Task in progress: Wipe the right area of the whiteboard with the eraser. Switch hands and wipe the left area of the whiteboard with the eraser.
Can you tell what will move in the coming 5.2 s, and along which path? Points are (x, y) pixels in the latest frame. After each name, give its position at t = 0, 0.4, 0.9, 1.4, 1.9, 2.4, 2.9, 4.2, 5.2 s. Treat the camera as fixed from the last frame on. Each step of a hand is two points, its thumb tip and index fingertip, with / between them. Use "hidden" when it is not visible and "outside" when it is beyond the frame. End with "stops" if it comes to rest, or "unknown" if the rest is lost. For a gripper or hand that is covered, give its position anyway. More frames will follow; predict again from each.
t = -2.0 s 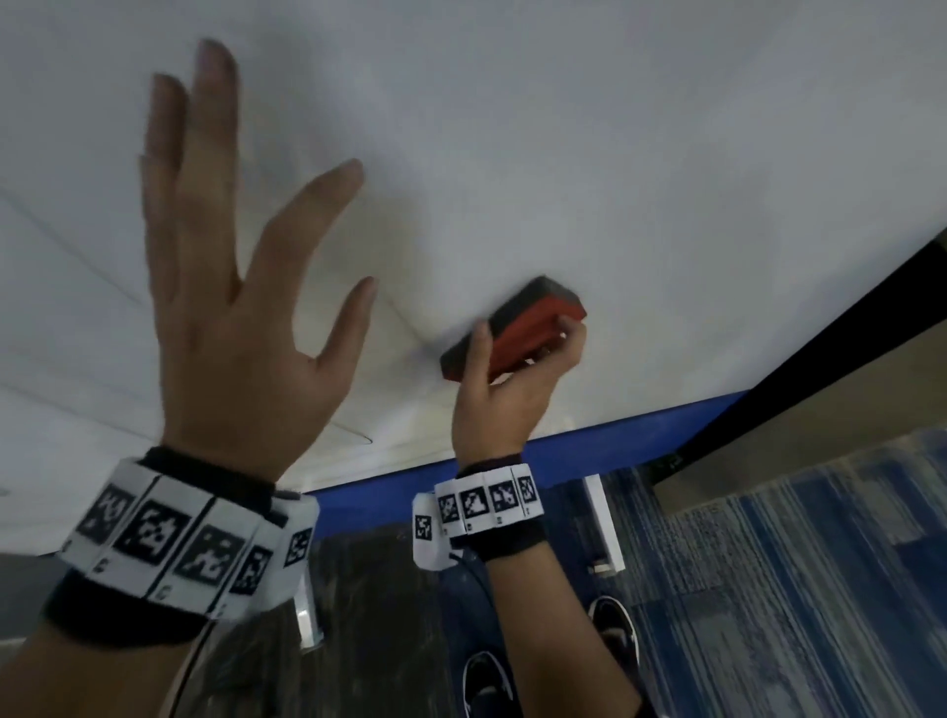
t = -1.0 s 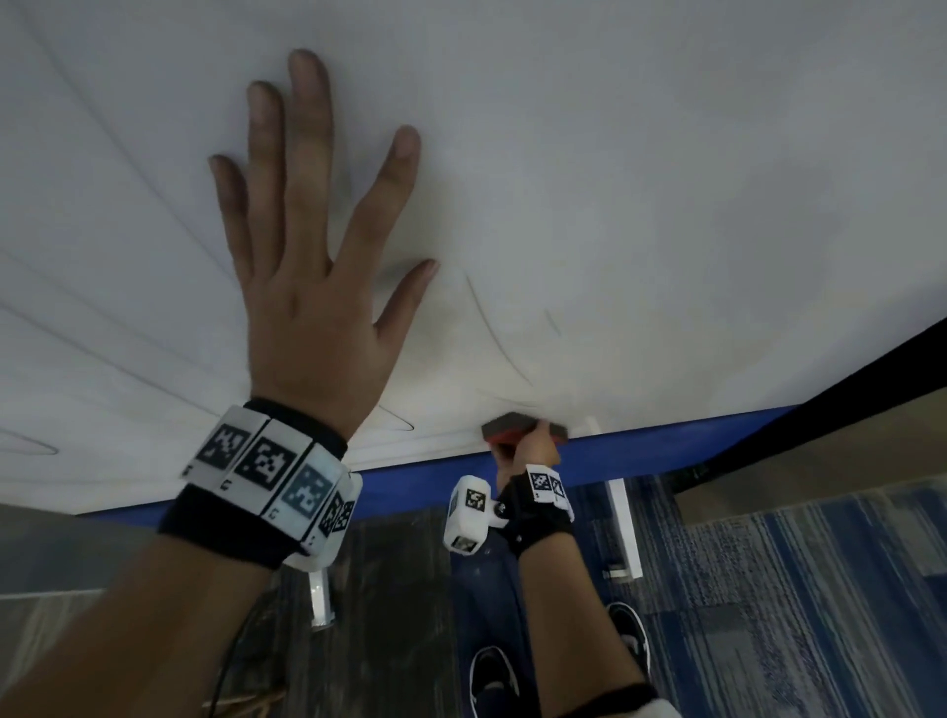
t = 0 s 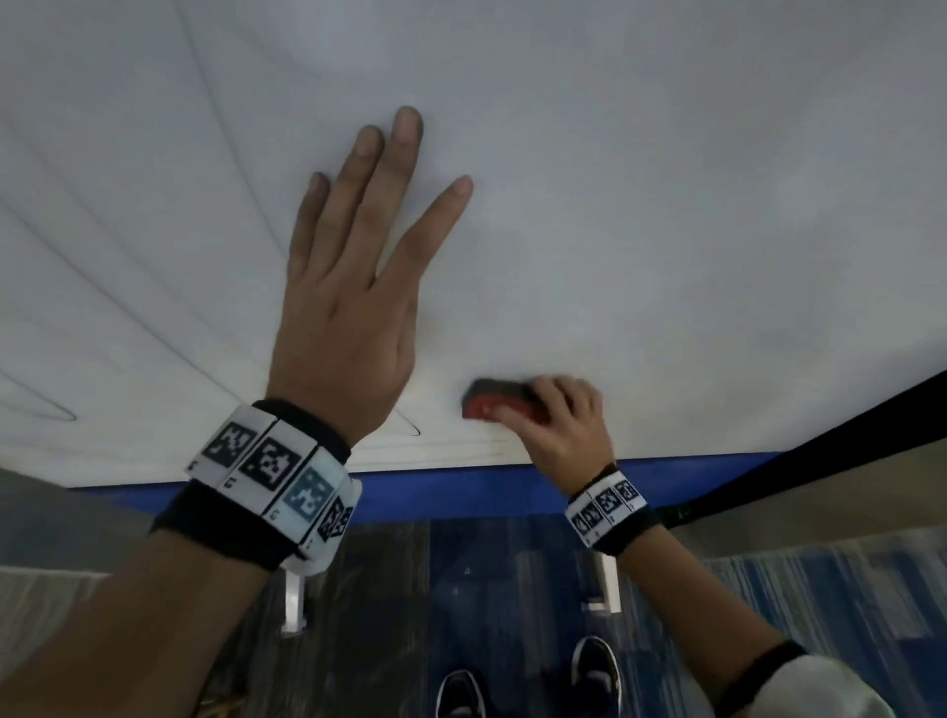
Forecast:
red whiteboard eraser: (511, 401) (513, 325) (488, 425) outside hidden hidden hidden hidden hidden
left hand: (385, 257)/(441, 170) (389, 262)/(437, 175) (390, 266)/(436, 181) (396, 85)/outside unknown
right hand: (523, 409)/(499, 396) (525, 330)/(496, 320) (508, 426)/(470, 423) outside unknown

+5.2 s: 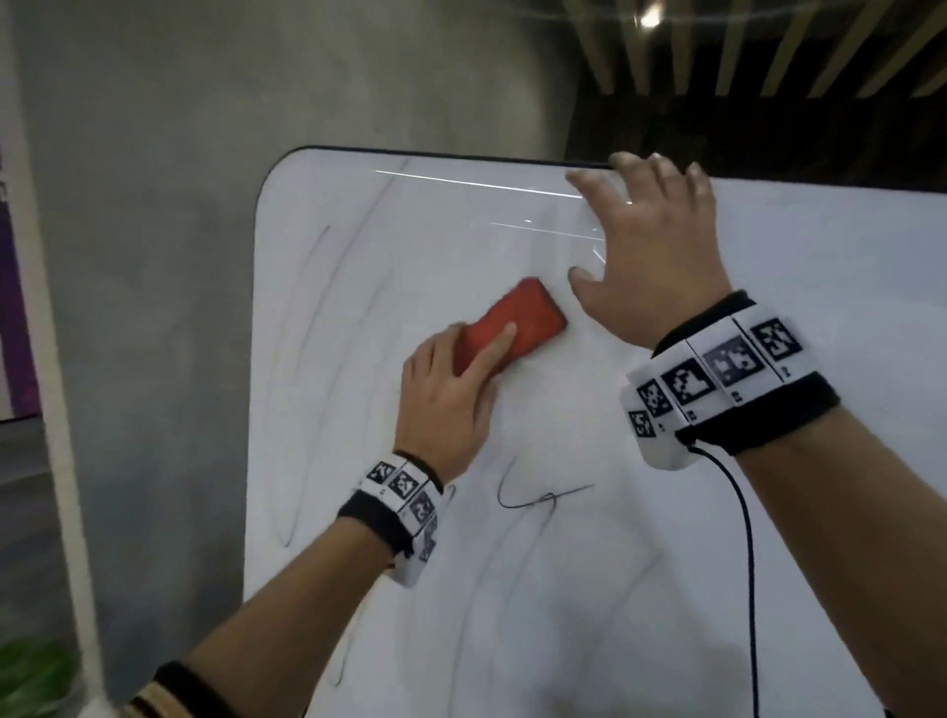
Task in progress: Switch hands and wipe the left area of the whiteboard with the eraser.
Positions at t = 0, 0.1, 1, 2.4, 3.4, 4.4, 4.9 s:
red whiteboard eraser: (507, 330) (422, 244) (288, 233) (338, 305) (306, 372) (377, 405) (463, 489)
left hand: (494, 373)/(502, 323) (425, 292)/(412, 240) (316, 257)/(284, 219) (344, 340)/(330, 300) (327, 397)/(303, 365) (385, 436)/(368, 400) (481, 522)/(458, 475)
right hand: (576, 264)/(585, 168) (553, 252)/(564, 158) (506, 238)/(534, 154) (462, 260)/(477, 176) (472, 315)/(478, 239) (460, 333)/(473, 264) (527, 331)/(480, 282)

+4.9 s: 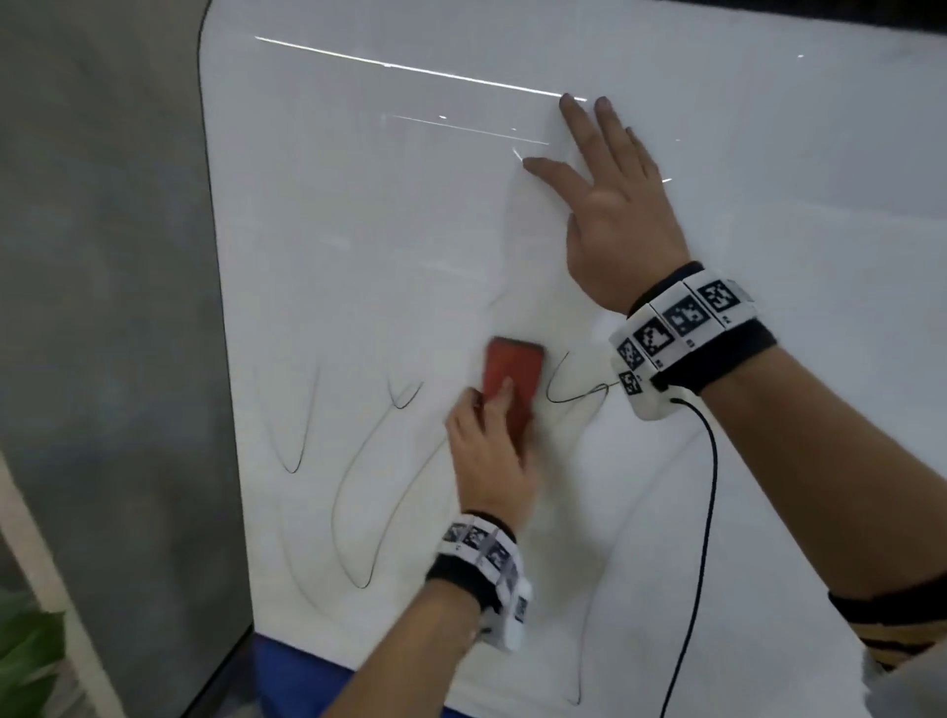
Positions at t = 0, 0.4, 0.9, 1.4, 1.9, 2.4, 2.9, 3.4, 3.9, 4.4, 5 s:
red whiteboard eraser: (511, 391) (556, 364) (588, 381) (570, 325) (583, 349) (538, 443) (589, 514) (636, 589) (676, 641) (609, 620) (590, 649)
left hand: (531, 420)/(505, 378) (552, 402)/(544, 364) (604, 415)/(580, 377) (600, 352)/(558, 321) (602, 383)/(578, 344) (554, 470)/(534, 440) (609, 537)/(579, 507) (659, 615)/(636, 586) (697, 659)/(672, 639) (635, 632)/(605, 621) (614, 647)/(569, 637)
right hand: (596, 215)/(539, 157) (680, 261)/(667, 191) (807, 328)/(853, 243) (849, 359)/(879, 276) (850, 372)/(873, 289) (801, 399)/(839, 318) (801, 407)/(833, 330) (798, 403)/(829, 328) (793, 426)/(814, 357) (737, 512)/(727, 449) (710, 576)/(669, 530)

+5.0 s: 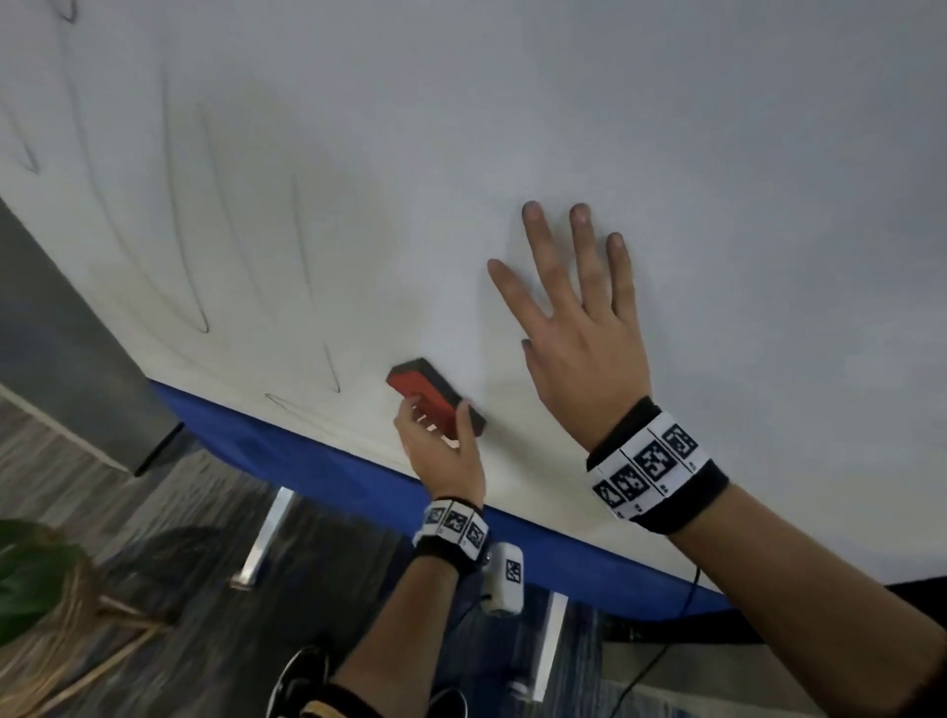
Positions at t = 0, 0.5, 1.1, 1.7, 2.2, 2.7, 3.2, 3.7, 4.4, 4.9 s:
red whiteboard eraser: (435, 400) (424, 433) (439, 482) (427, 478) (417, 475) (367, 459) (288, 415) (277, 395) (225, 236) (162, 202)
left hand: (462, 400)/(415, 388) (440, 430)/(405, 430) (436, 474)/(418, 485) (432, 472)/(408, 484) (424, 471)/(394, 474) (366, 452)/(349, 462) (286, 406)/(269, 417) (287, 392)/(263, 395) (267, 247)/(225, 232) (185, 194)/(141, 193)
right hand: (564, 321)/(507, 250) (522, 350)/(489, 277) (513, 350)/(490, 277) (515, 355)/(494, 283) (521, 343)/(463, 298) (504, 351)/(443, 301) (420, 291)/(340, 240) (375, 313)/(337, 250) (401, 172)/(389, 67) (410, 164)/(390, 47)

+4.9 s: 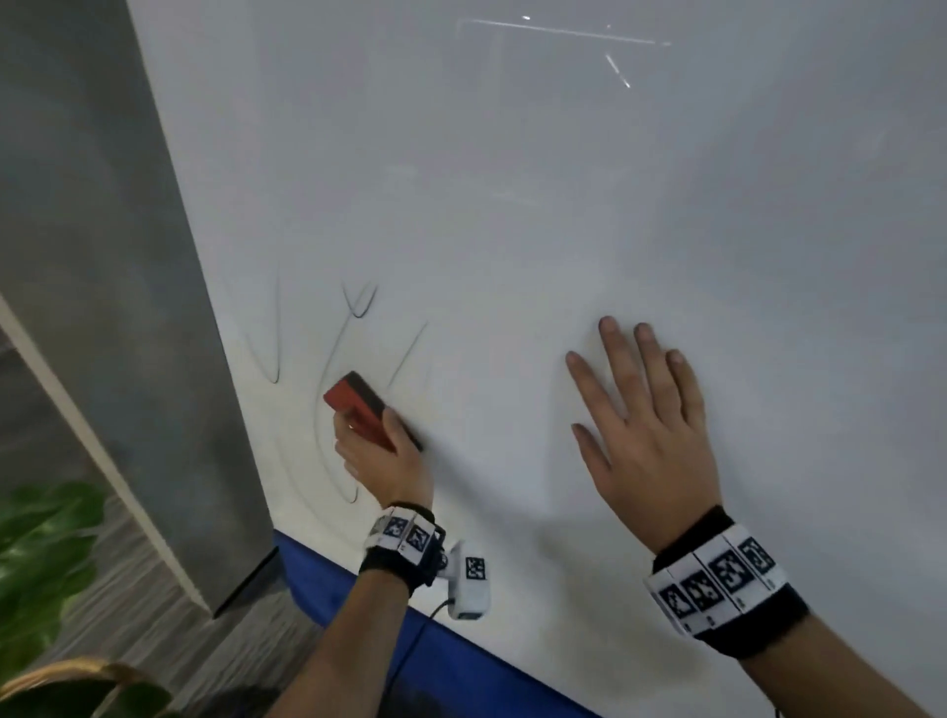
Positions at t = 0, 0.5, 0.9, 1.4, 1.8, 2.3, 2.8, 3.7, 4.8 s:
red whiteboard eraser: (371, 415) (330, 340) (345, 300) (283, 269) (313, 278) (301, 293) (338, 360) (289, 397) (328, 468)
left hand: (391, 411)/(355, 405) (358, 341)/(326, 332) (372, 311)/(337, 290) (302, 288)/(273, 263) (326, 300)/(301, 270) (315, 314)/(286, 286) (363, 376)/(335, 353) (305, 397)/(274, 391) (337, 462)/(314, 461)
right hand: (590, 416)/(590, 349) (594, 406)/(583, 353) (573, 373)/(556, 328) (484, 342)/(460, 269) (396, 296)/(370, 218) (377, 290)/(361, 211) (369, 299)/(355, 212) (367, 322)/(351, 235) (387, 366)/(357, 300)

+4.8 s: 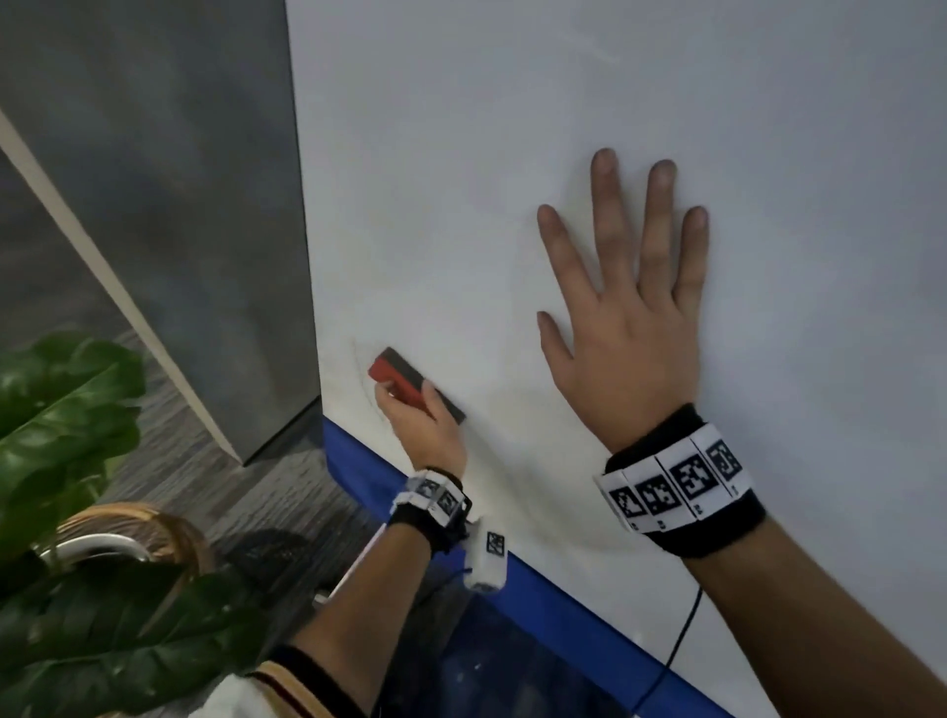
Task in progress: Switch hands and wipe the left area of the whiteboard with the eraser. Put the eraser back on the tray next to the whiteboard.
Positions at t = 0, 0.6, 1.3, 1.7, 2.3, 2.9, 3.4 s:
red whiteboard eraser: (416, 388) (395, 399) (415, 461) (354, 364) (598, 479) (580, 523) (554, 590)
left hand: (428, 384)/(399, 376) (394, 389)/(373, 394) (411, 445)/(396, 455) (356, 357)/(333, 359) (615, 484)/(592, 467) (585, 523)/(561, 516) (567, 583)/(523, 570)
right hand: (565, 303)/(564, 198) (556, 307)/(559, 209) (576, 319)/(558, 227) (607, 366)/(570, 297) (698, 486)/(673, 429) (799, 556)/(782, 513) (820, 602)/(777, 550)

